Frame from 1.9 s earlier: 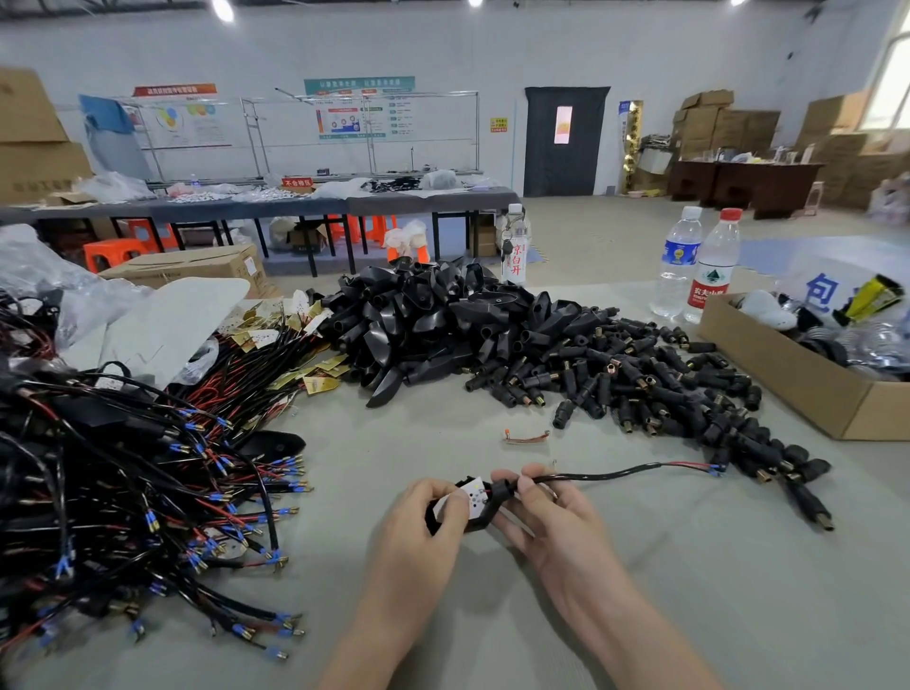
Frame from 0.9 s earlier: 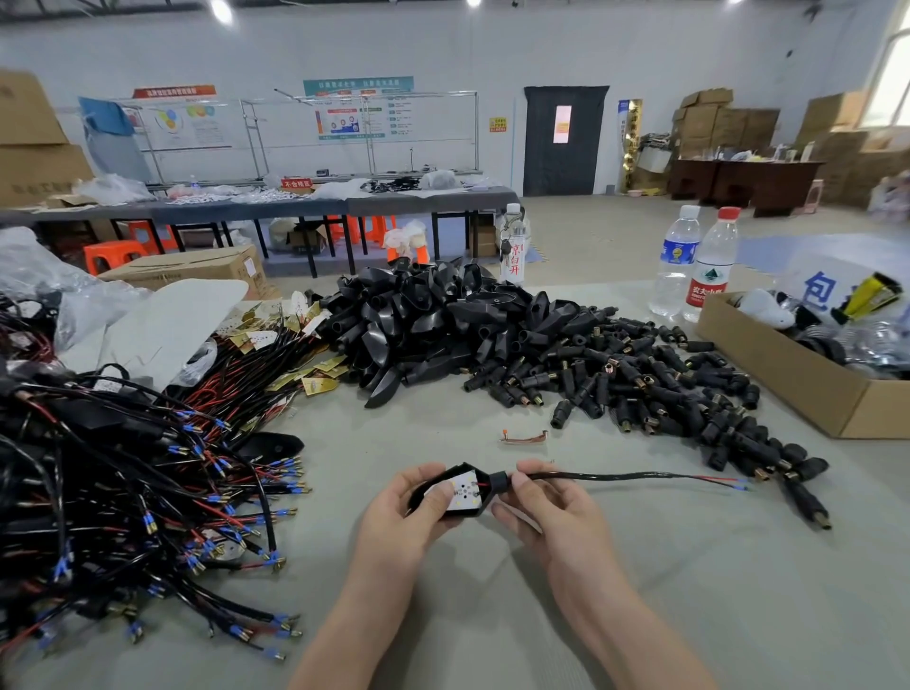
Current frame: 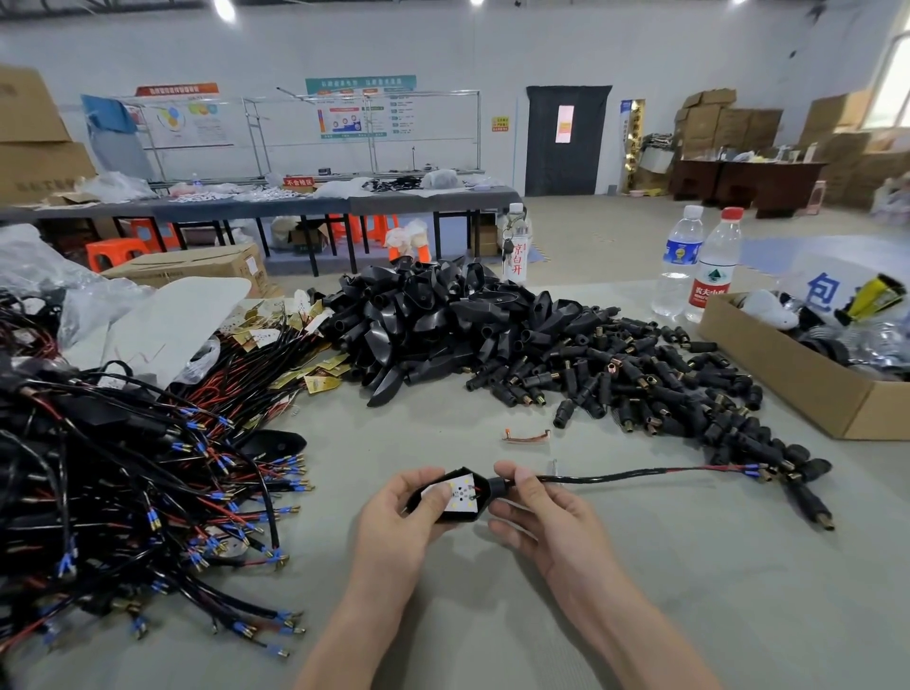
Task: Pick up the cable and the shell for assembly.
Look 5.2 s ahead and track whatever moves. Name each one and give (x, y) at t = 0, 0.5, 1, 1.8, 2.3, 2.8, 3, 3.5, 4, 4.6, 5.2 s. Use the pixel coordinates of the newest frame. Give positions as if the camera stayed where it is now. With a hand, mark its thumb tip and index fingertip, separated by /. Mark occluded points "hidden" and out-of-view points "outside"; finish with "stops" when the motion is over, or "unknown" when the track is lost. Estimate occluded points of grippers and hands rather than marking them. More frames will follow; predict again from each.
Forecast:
black lamp shell with LED board and cable: (469, 492) (386, 488) (334, 512) (323, 516) stops
black rubber stem with brass thread: (564, 413) (564, 413) (564, 413) (564, 408) (574, 418) (585, 458) (568, 462) (564, 464) (562, 465) (548, 473) (559, 466)
left hand: (443, 490)/(444, 478) (346, 478)/(360, 466) (494, 496)/(500, 476) (457, 483)/(455, 502) (460, 476)/(450, 497) (466, 476)/(444, 513) (456, 470)/(436, 508) (460, 475)/(442, 510) (458, 475)/(438, 509) (443, 467)/(428, 503) (446, 467)/(432, 500)
right hand: (516, 472)/(491, 475) (555, 455)/(530, 460) (492, 488)/(473, 490) (559, 408)/(575, 429) (572, 420)/(560, 434) (584, 456)/(562, 457) (573, 461)/(544, 463) (561, 464)/(539, 469) (557, 467)/(535, 472) (546, 480)/(525, 478) (558, 465)/(533, 467)

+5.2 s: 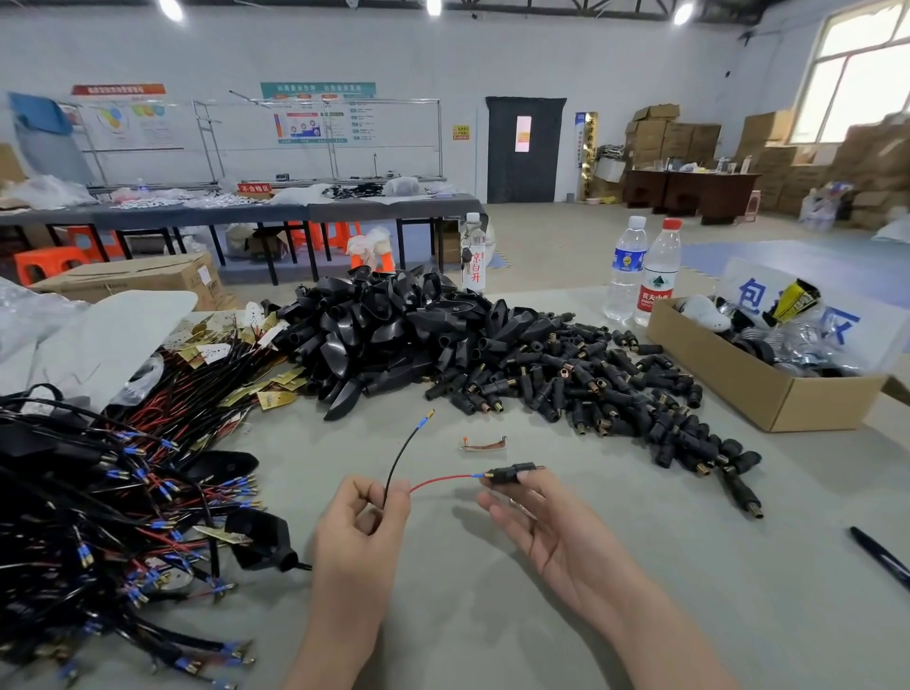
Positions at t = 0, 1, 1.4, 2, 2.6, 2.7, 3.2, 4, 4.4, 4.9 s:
black lamp shell with LED board and cable: (267, 543) (267, 543) (270, 541) (276, 537) (279, 535) (280, 535) (280, 534) (284, 535) (283, 534) (270, 535)
black rubber stem with brass thread: (510, 474) (501, 477) (461, 500) (478, 494) (485, 485) (486, 484) (487, 486) (489, 497) (488, 496) (474, 503)
left hand: (401, 481)/(387, 515) (409, 483)/(406, 483) (429, 496)/(430, 484) (444, 484)/(454, 519) (416, 487)/(422, 518) (432, 497)/(431, 530) (447, 504)/(439, 536) (442, 517)/(432, 547) (441, 517)/(423, 535) (453, 520)/(432, 534)
right hand: (511, 472)/(487, 475) (500, 479)/(478, 477) (474, 491)/(447, 502) (501, 480)/(470, 477) (511, 469)/(474, 470) (513, 470)/(476, 471) (516, 468)/(477, 469) (513, 467)/(476, 475) (511, 469)/(477, 472) (498, 480)/(463, 484)

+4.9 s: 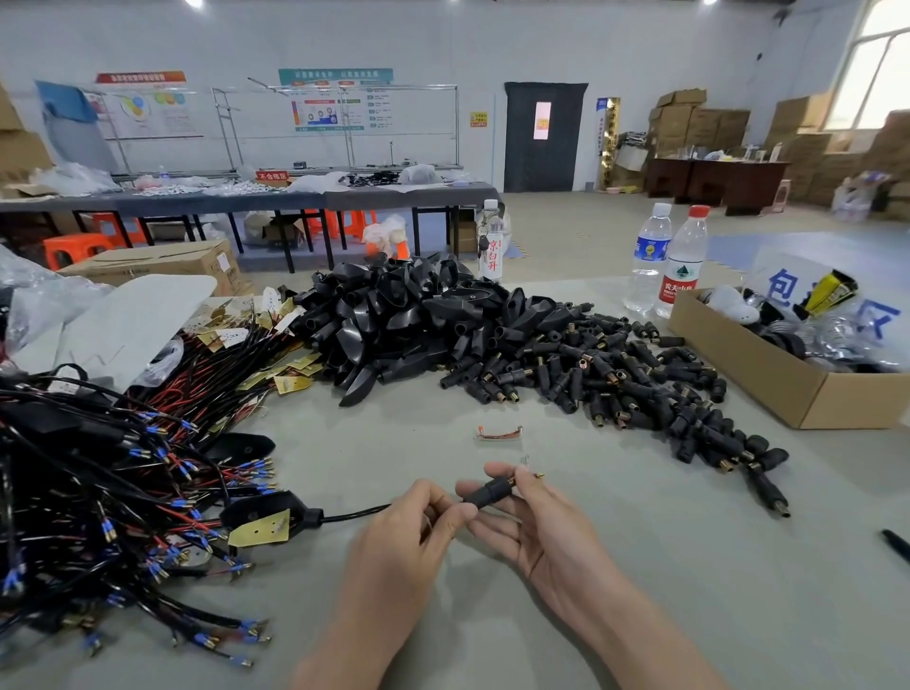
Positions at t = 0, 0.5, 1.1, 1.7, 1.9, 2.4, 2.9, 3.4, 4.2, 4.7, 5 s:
black lamp shell with LED board and cable: (287, 516) (290, 515) (290, 516) (289, 513) (289, 515) (281, 521) (277, 524) (279, 524) (302, 516) (302, 517) (310, 517)
black rubber stem with brass thread: (489, 492) (489, 489) (488, 487) (493, 484) (493, 487) (493, 483) (487, 481) (483, 483) (519, 469) (499, 480) (483, 492)
left hand: (468, 508)/(447, 521) (466, 512)/(461, 512) (464, 508)/(461, 511) (464, 503)/(460, 505) (467, 508)/(468, 512) (460, 500)/(463, 499) (462, 500)/(460, 507) (451, 496)/(453, 491) (443, 495)/(448, 502) (448, 498)/(453, 501) (458, 503)/(461, 509)
right hand: (514, 469)/(478, 473) (516, 468)/(479, 471) (516, 470)/(482, 470) (521, 463)/(481, 470) (525, 462)/(482, 474) (517, 466)/(480, 472) (514, 463)/(482, 460) (515, 461)/(473, 462) (551, 439)/(522, 436) (551, 447)/(525, 447) (518, 464)/(502, 460)

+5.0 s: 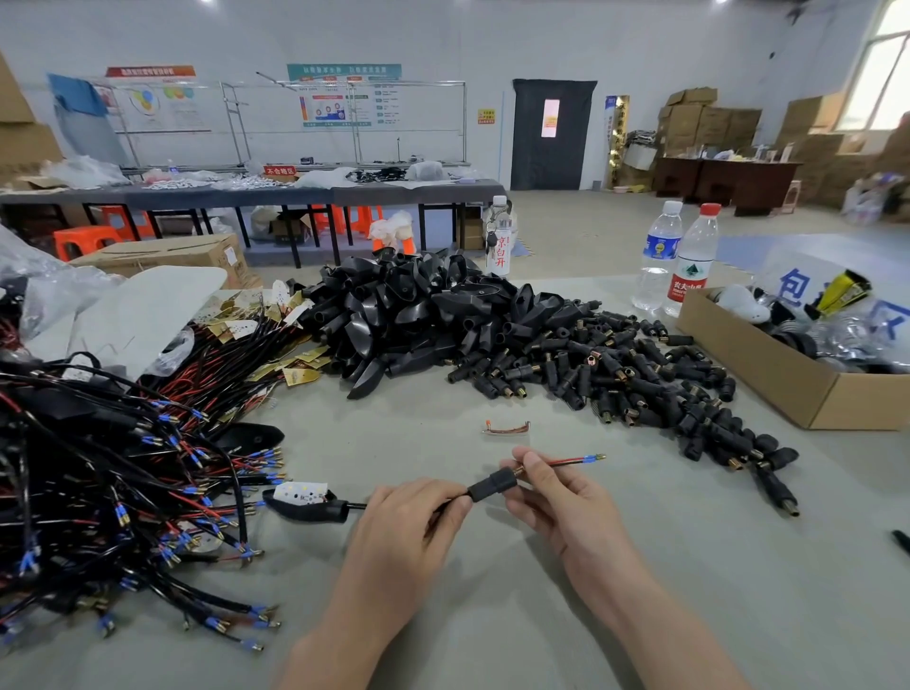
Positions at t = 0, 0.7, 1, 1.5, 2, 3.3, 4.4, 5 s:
black lamp shell with LED board and cable: (320, 506) (329, 504) (330, 504) (332, 506) (384, 491) (422, 496) (437, 498) (441, 493)
black rubber stem with brass thread: (492, 485) (478, 479) (463, 486) (453, 481) (425, 477) (460, 482) (480, 479) (495, 475)
left hand: (467, 495)/(469, 501) (449, 492)/(453, 488) (463, 499)/(465, 485) (443, 490)/(441, 485) (416, 483)/(416, 475) (449, 488)/(453, 483) (467, 506)/(459, 477) (457, 501)/(453, 485)
right hand: (527, 458)/(511, 453) (516, 466)/(507, 454) (509, 469)/(497, 464) (542, 453)/(526, 453) (551, 448)/(533, 454) (541, 444)/(532, 453) (510, 470)/(495, 466) (531, 464)/(509, 462)

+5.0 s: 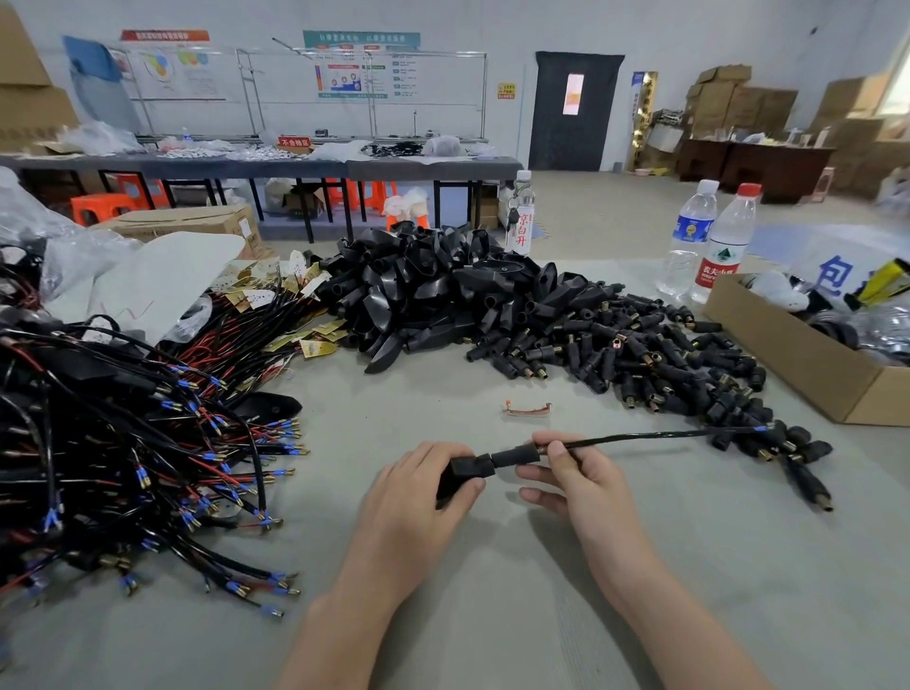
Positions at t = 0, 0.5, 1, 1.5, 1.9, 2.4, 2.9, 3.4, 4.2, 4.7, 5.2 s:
black lamp shell with LED board and cable: (461, 471) (459, 474) (461, 478) (456, 469) (456, 470) (452, 469) (448, 470) (489, 450) (480, 453) (482, 459) (367, 431)
black rubber stem with brass thread: (516, 455) (517, 458) (507, 466) (501, 458) (495, 462) (476, 462) (483, 458) (529, 439) (520, 442) (523, 448) (415, 440)
left hand: (477, 479)/(474, 464) (480, 483)/(480, 466) (485, 486)/(484, 464) (479, 479)/(478, 458) (480, 479)/(480, 461) (485, 475)/(473, 452) (480, 472)/(465, 450) (456, 442)/(458, 427) (446, 447)/(456, 439) (449, 451)/(459, 441) (451, 438)/(464, 434)
right hand: (554, 446)/(531, 442) (550, 450)/(530, 440) (538, 460)/(521, 449) (545, 442)/(530, 435) (546, 444)/(531, 442) (526, 452)/(511, 448) (534, 448)/(517, 446) (570, 430)/(559, 423) (559, 440)/(556, 427) (564, 447)/(561, 434) (447, 452)/(446, 439)

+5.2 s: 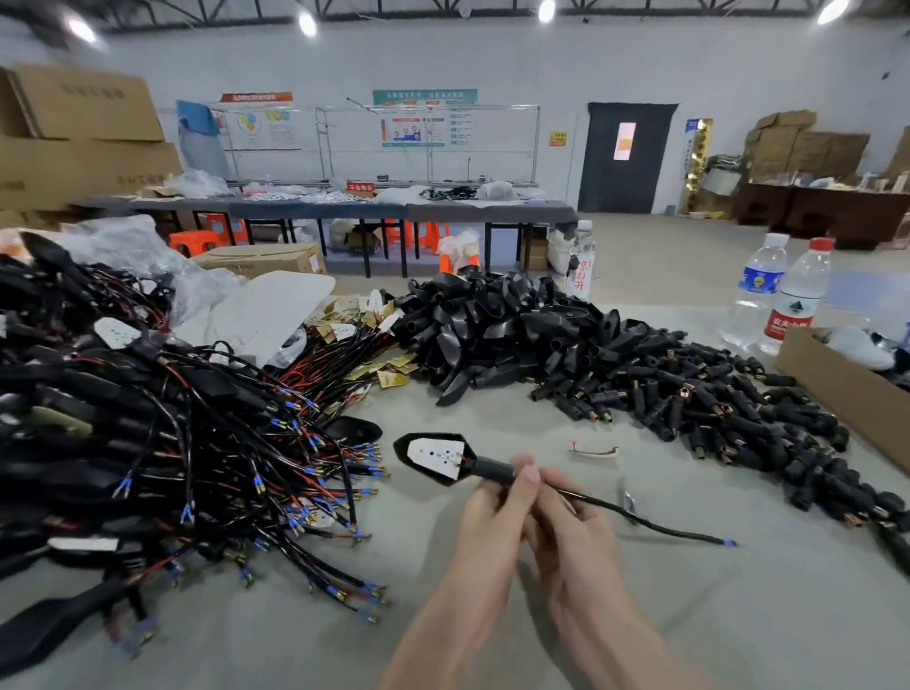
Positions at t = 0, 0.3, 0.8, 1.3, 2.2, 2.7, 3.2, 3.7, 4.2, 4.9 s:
black lamp shell with LED board and cable: (452, 460) (337, 425) (115, 309) (107, 342) hidden hidden hidden hidden hidden hidden
black rubber stem with brass thread: (493, 471) (377, 442) hidden hidden hidden hidden hidden hidden hidden hidden
cable with yellow-backed LED board: hidden hidden hidden (336, 389) (344, 389) (438, 246) (436, 384) (517, 408) (506, 404) (462, 466)
empty black plastic shell: (455, 387) (455, 387) (455, 387) (455, 387) (455, 387) (455, 387) (455, 390) (542, 404) (605, 484) (616, 490)
left hand: (529, 472)/(538, 469) (419, 439)/(441, 463) (127, 246)/(125, 273) (344, 398)/(346, 385) (337, 379)/(343, 378) (438, 246)/(441, 249) (443, 386)/(432, 389) (531, 408)/(523, 412) (513, 336)/(524, 339) (434, 456)/(454, 458)
right hand: (525, 485)/(522, 473) (404, 464)/(407, 451) (256, 412)/(262, 381) (412, 423)/(413, 400) (527, 416)/(518, 402) (524, 420)/(515, 406) (529, 429)/(521, 415) (560, 399)/(522, 406) (617, 467)/(598, 458) (635, 480)/(619, 457)

